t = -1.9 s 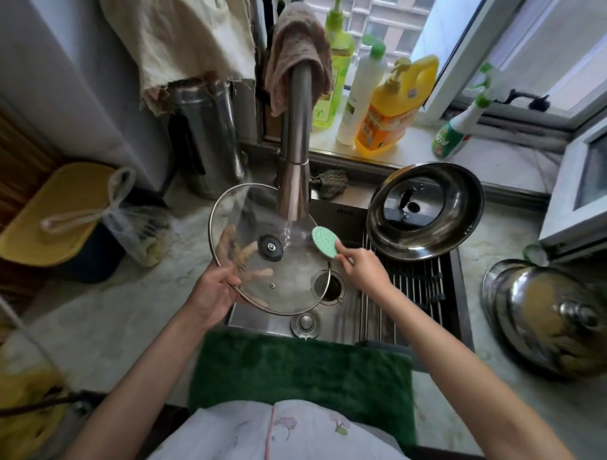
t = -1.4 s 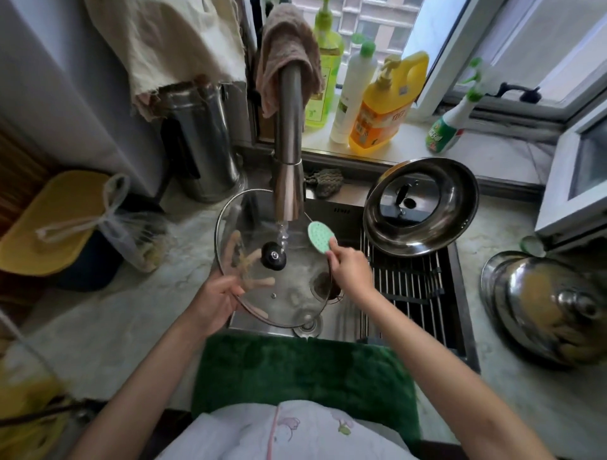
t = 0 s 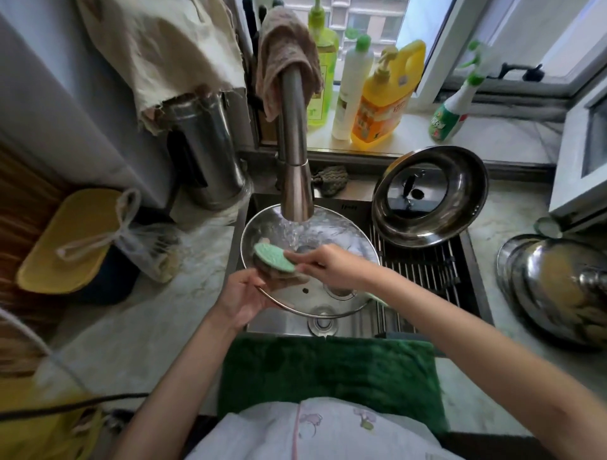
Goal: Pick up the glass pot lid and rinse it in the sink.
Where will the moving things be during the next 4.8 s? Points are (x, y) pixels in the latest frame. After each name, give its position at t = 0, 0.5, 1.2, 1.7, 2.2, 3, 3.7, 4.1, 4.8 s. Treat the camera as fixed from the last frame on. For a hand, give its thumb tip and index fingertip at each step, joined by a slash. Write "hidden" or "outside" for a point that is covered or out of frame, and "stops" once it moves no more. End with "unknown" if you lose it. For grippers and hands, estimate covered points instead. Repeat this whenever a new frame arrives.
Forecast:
glass pot lid with black knob: (310, 260) (291, 253) (310, 255) (291, 245) (275, 242) (280, 233) (316, 264) (324, 264) (308, 264)
green long-handled dish brush: (292, 265) (321, 265) (281, 268) (316, 290) (294, 278) (333, 304) (367, 327) (376, 331) (362, 328)
left hand: (273, 284)/(295, 254) (262, 287)/(265, 234) (266, 289)/(291, 251) (262, 284)/(263, 224) (253, 280)/(246, 223) (248, 272)/(244, 217) (299, 238)/(296, 217) (305, 261)/(312, 232) (326, 243)/(321, 217)
right hand: (300, 265)/(289, 252) (326, 268)/(315, 256) (290, 272)/(277, 252) (324, 294)/(307, 277) (302, 286)/(291, 267) (331, 241)/(310, 248) (359, 286)/(348, 276) (369, 291)/(364, 284) (356, 289)/(356, 285)

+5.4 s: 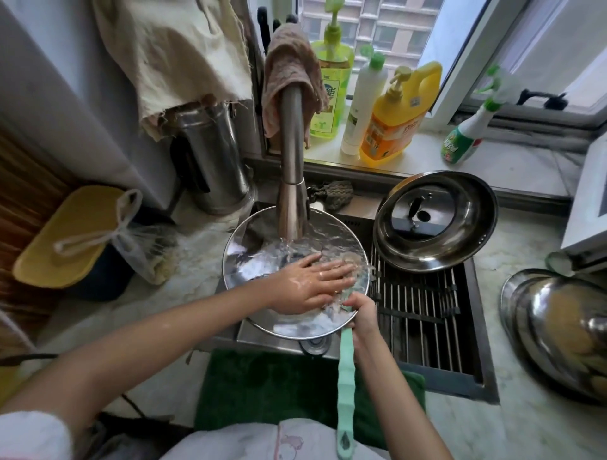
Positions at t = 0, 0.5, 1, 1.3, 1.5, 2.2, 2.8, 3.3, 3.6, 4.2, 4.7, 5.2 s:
glass pot lid with black knob: (296, 271) (302, 266) (326, 272) (310, 281) (301, 286) (296, 273) (304, 278) (289, 290) (286, 294) (304, 296) (296, 304) (278, 289)
green long-handled dish brush: (347, 351) (343, 342) (361, 347) (352, 355) (354, 355) (359, 348) (387, 330) (330, 239) (325, 237) (325, 237) (284, 261) (323, 260)
left hand: (333, 296)/(353, 274) (331, 297)/(349, 271) (309, 282)/(304, 249) (313, 248)/(302, 227) (330, 298)/(338, 268) (277, 334)/(306, 299) (288, 270)/(294, 254) (257, 279)/(268, 262) (255, 278)/(263, 260) (273, 277)/(284, 261) (266, 284)/(278, 270) (241, 282)/(254, 256)
right hand: (340, 309)/(336, 298) (342, 300)/(339, 294) (363, 308)/(350, 291) (352, 316)/(340, 299) (350, 317)/(349, 313) (348, 301)/(343, 295) (382, 257)/(361, 264) (330, 238)/(326, 232) (324, 239)/(320, 230) (313, 235)/(309, 223) (291, 265)/(279, 251) (326, 265)/(319, 248)

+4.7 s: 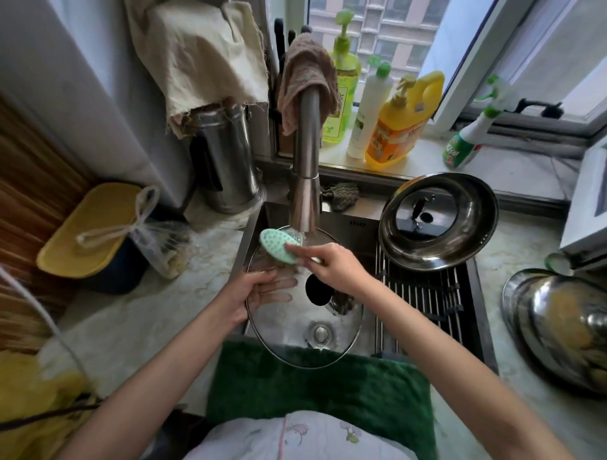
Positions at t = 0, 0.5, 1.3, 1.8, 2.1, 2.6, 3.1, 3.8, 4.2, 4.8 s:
glass pot lid with black knob: (305, 296) (290, 279) (292, 251) (327, 258) (343, 265) (349, 253) (342, 265) (265, 261) (287, 232) (334, 265)
green long-handled dish brush: (294, 254) (331, 255) (372, 330) (365, 322) (365, 324) (361, 316) (369, 325) (313, 321) (335, 285) (365, 302)
left hand: (277, 276)/(289, 263) (257, 269)/(266, 248) (253, 251)/(262, 231) (285, 248)/(291, 235) (297, 244)/(290, 240) (335, 258)/(330, 233) (300, 238)/(297, 238) (232, 243)/(240, 212) (241, 197)/(249, 194) (317, 262)/(306, 242)
right hand: (301, 258)/(289, 245) (333, 260)/(327, 244) (368, 268)/(350, 273) (379, 274)/(369, 256) (380, 287)/(374, 268) (376, 277)/(370, 261) (380, 280)/(369, 270) (315, 269)/(311, 271) (353, 235)/(336, 242) (382, 255)/(368, 259)

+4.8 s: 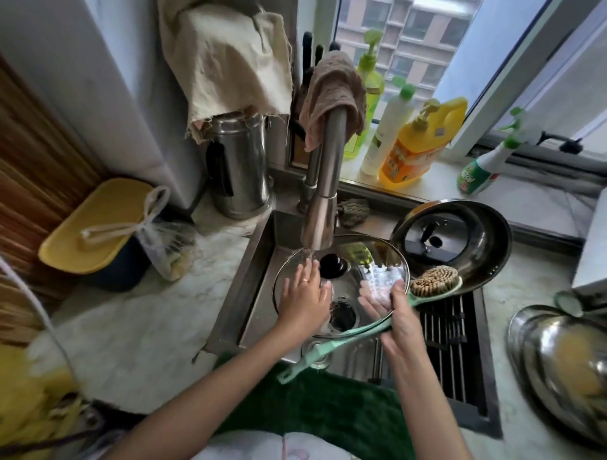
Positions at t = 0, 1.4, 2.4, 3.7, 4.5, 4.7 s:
glass pot lid with black knob: (341, 285) (308, 279) (322, 285) (321, 274) (345, 284) (338, 291)
green long-handled dish brush: (372, 326) (385, 361) (353, 332) (352, 325) (372, 329) (370, 338)
left hand: (324, 280)/(314, 257) (266, 271)/(274, 261) (337, 305)/(353, 279) (378, 292)/(392, 265) (316, 255)/(312, 244) (297, 261)/(291, 244)
right hand: (393, 280)/(378, 282) (391, 304)/(382, 299) (357, 313)/(353, 293) (368, 305)/(359, 288) (386, 317)/(384, 282) (385, 323)/(377, 299)

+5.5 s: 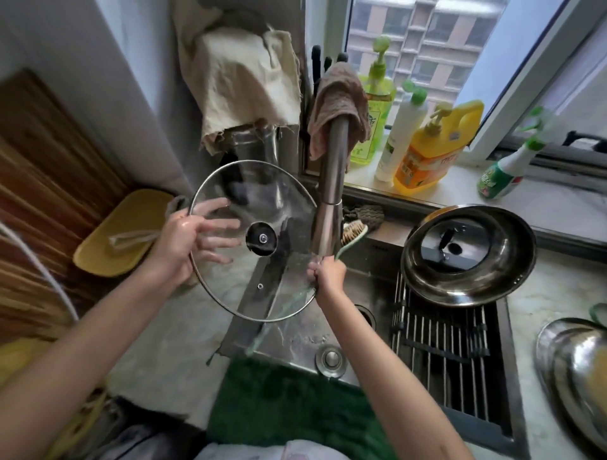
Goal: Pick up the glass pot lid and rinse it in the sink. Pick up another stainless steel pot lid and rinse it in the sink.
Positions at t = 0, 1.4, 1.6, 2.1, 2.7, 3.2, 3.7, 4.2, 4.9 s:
glass pot lid with black knob: (258, 240) (355, 262) (347, 267) (419, 282) (449, 272) (450, 269) (448, 267) (449, 267) (464, 267)
green long-handled dish brush: (308, 285) (415, 320) (407, 328) (526, 295) (552, 291) (541, 278) (528, 297) outside (471, 348)
domed stainless steel pot lid: (583, 387) (583, 387) (583, 387) (583, 387) (583, 387) (583, 387) (583, 387) outside (416, 315)
left hand: (210, 229)/(229, 203) (299, 271)/(308, 248) (297, 274)/(308, 250) (368, 302)/(364, 295) (399, 284)/(406, 279) (411, 278)/(401, 275) (408, 281)/(401, 271) (416, 295)/(400, 258) (352, 281)/(372, 296)
right hand: (327, 254)/(319, 260) (414, 281)/(409, 273) (410, 287)/(402, 282) (497, 302)/(490, 277) (551, 282)/(537, 274) (529, 259)/(539, 258) (519, 277)/(526, 265) outside (472, 348)/(473, 298)

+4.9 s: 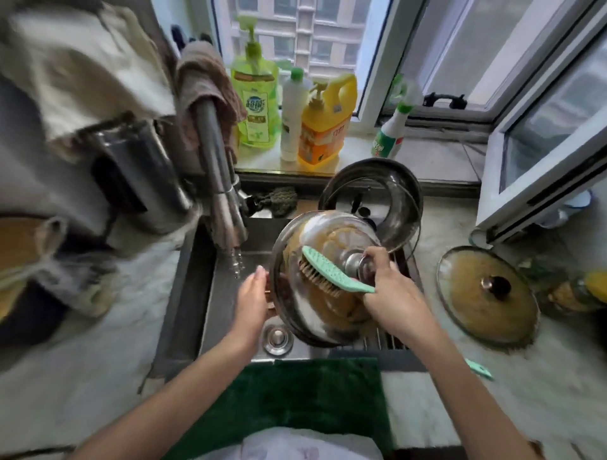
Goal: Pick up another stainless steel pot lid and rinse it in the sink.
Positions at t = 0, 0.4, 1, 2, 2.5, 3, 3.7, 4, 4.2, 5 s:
green long-handled dish brush: (372, 292) (310, 291) (265, 264) (295, 285) (240, 261) (276, 298) (253, 301) (242, 280) (234, 309) (280, 288)
domed stainless steel pot lid: (332, 278) (255, 288) (224, 294) (224, 291) (211, 286) (230, 289) (235, 283) (225, 279) (225, 271) (210, 273)
left hand: (261, 264)/(283, 273) (208, 268)/(229, 272) (204, 277)/(206, 289) (190, 274)/(195, 283) (177, 267)/(182, 274) (201, 264)/(209, 270) (189, 274)/(199, 271) (177, 275)/(191, 269) (165, 277)/(183, 269) (149, 283)/(168, 271)
right hand: (372, 292)/(366, 249) (294, 289)/(296, 255) (255, 262)/(254, 246) (260, 249)/(260, 243) (236, 258)/(234, 248) (244, 255)/(247, 242) (224, 263)/(224, 246) (234, 281)/(234, 263) (228, 310)/(223, 291) (269, 288)/(271, 272)

